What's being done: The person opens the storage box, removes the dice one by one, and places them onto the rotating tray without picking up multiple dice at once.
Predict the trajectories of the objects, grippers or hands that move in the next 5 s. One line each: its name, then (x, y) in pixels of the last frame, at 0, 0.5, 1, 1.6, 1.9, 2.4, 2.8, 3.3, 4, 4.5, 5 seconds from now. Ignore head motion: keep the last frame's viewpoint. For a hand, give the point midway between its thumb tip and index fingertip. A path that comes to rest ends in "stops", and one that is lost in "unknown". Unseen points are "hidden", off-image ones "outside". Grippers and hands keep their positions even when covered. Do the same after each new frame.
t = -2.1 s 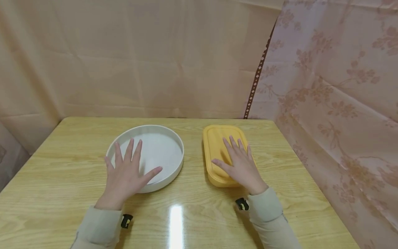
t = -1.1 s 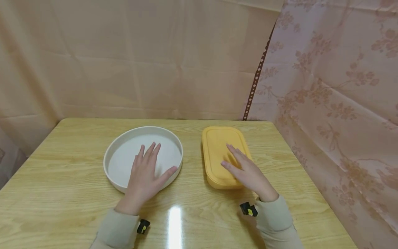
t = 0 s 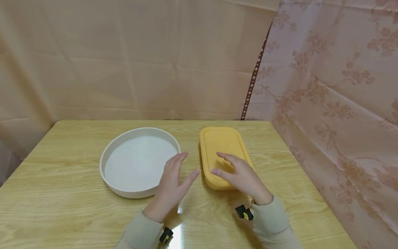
yellow storage box lid: (225, 153) (225, 153) (225, 153) (225, 153) (225, 153) (226, 152) (225, 151) (225, 151) (226, 151) (227, 148) (230, 140)
left hand: (193, 161) (202, 166) (205, 168) (205, 164) (205, 165) (204, 167) (205, 169) stops
right hand: (215, 161) (210, 165) (210, 169) (207, 173) (207, 175) (209, 176) (209, 179) (210, 179) (210, 176) (215, 170) (228, 158)

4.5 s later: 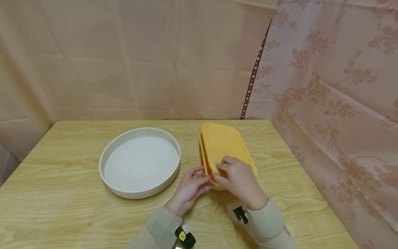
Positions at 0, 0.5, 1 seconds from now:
yellow storage box lid: (228, 149) (231, 141) (242, 135)
right hand: (215, 170) (228, 159) (251, 150)

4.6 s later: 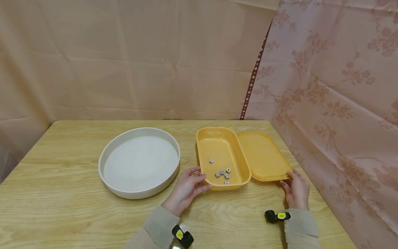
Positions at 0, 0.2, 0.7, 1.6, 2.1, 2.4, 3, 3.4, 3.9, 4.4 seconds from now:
left hand: (204, 172) (205, 171) (205, 171) (205, 171) (203, 170) (201, 169) (197, 166) (190, 166) (177, 162) (163, 159)
right hand: (290, 170) (289, 171) (288, 172) (290, 173) (287, 168) (286, 165) (279, 154) (270, 145) (260, 136) (251, 129)

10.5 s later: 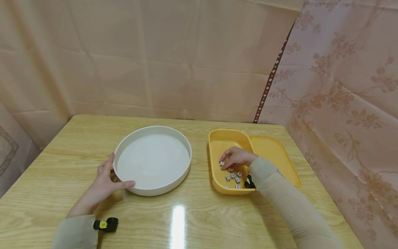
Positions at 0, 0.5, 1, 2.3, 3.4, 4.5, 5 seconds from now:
small white die: (222, 163) (222, 164) (222, 161) (221, 142) (202, 137) (177, 145) (168, 152)
right hand: (222, 167) (222, 166) (222, 163) (220, 145) (201, 140) (177, 148) (168, 154)

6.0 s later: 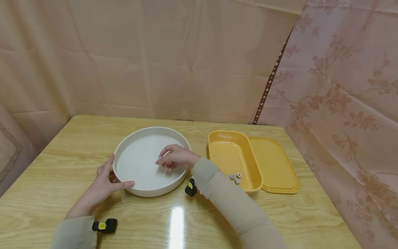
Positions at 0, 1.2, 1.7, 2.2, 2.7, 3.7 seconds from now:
small white die: (159, 159) (158, 162) (159, 162) (158, 168) stops
right hand: (159, 161) (158, 165) (158, 165) (158, 164) (159, 159) (170, 151)

